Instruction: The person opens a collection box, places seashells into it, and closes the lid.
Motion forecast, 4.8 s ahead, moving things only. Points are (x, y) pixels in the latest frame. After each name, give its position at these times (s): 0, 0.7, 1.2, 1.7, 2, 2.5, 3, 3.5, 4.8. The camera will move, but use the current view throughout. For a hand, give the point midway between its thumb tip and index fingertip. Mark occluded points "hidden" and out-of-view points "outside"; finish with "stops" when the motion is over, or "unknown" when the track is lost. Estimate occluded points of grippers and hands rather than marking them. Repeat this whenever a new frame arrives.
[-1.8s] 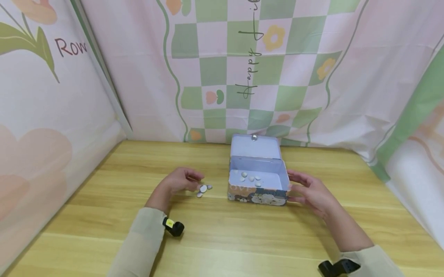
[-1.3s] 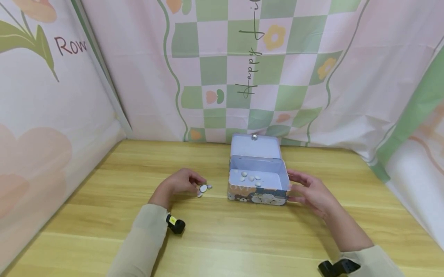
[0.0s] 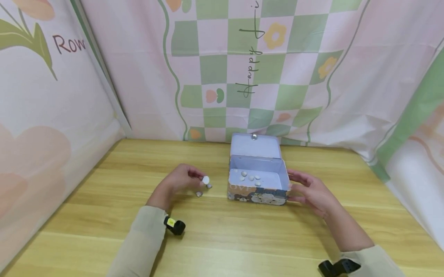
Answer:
larger round white seashell: (206, 180) (215, 172) (224, 165) (236, 160) (244, 156) (252, 155) (241, 181) stops
left hand: (214, 181) (223, 173) (232, 166) (245, 161) (253, 157) (259, 156) (255, 159) (257, 157) (234, 166)

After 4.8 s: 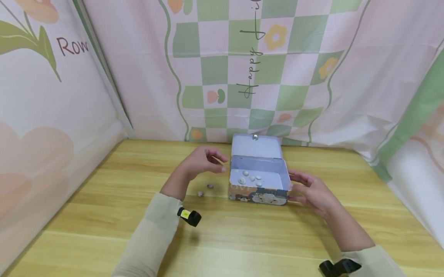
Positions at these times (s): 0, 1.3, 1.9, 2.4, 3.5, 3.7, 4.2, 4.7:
small white seashell: (201, 194) (201, 194) (200, 194) (199, 195) (221, 176) (228, 172) (245, 163) (254, 157)
left hand: (235, 166) (210, 191) (210, 197) (210, 197) (232, 178) (239, 174) (257, 166) (264, 160)

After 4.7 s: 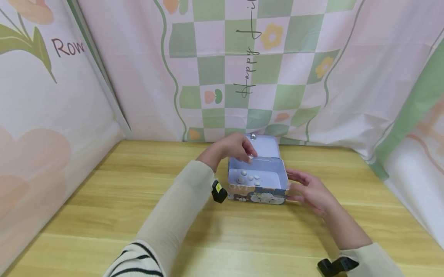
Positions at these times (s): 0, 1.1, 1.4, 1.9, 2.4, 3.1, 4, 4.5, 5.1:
small white seashell: (251, 157) (257, 173) stops
left hand: (261, 160) (260, 158) (260, 156) (251, 154) (238, 158) (224, 170) (218, 186) stops

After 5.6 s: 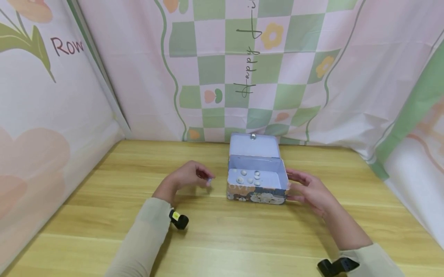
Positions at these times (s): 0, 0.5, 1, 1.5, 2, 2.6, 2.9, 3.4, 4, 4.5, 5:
small grey seashell: (210, 181) (216, 174) (223, 168) (235, 165) (247, 160) (260, 161) (263, 160) (262, 178) stops
left hand: (221, 181) (227, 175) (235, 170) (246, 167) (257, 163) (269, 163) (272, 162) (276, 162) (271, 156) (255, 155) (239, 155)

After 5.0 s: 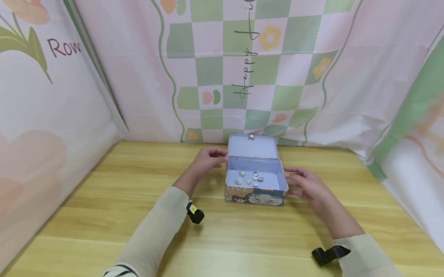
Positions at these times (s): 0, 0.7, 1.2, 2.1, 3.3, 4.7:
left hand: (237, 156) (233, 156) (237, 153) (237, 148) (237, 136) (233, 165)
right hand: (294, 171) (294, 158) (290, 154) (289, 151) (293, 141) (290, 161)

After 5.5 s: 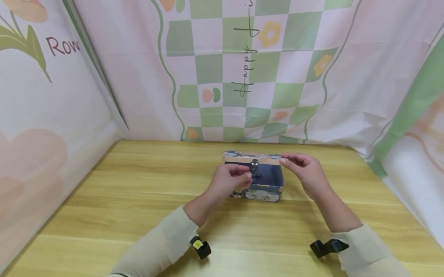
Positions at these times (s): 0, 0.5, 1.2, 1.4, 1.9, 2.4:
left hand: (260, 173) (261, 175) (257, 187) (256, 190) (255, 193) (245, 187)
right hand: (291, 158) (289, 160) (284, 172) (282, 175) stops

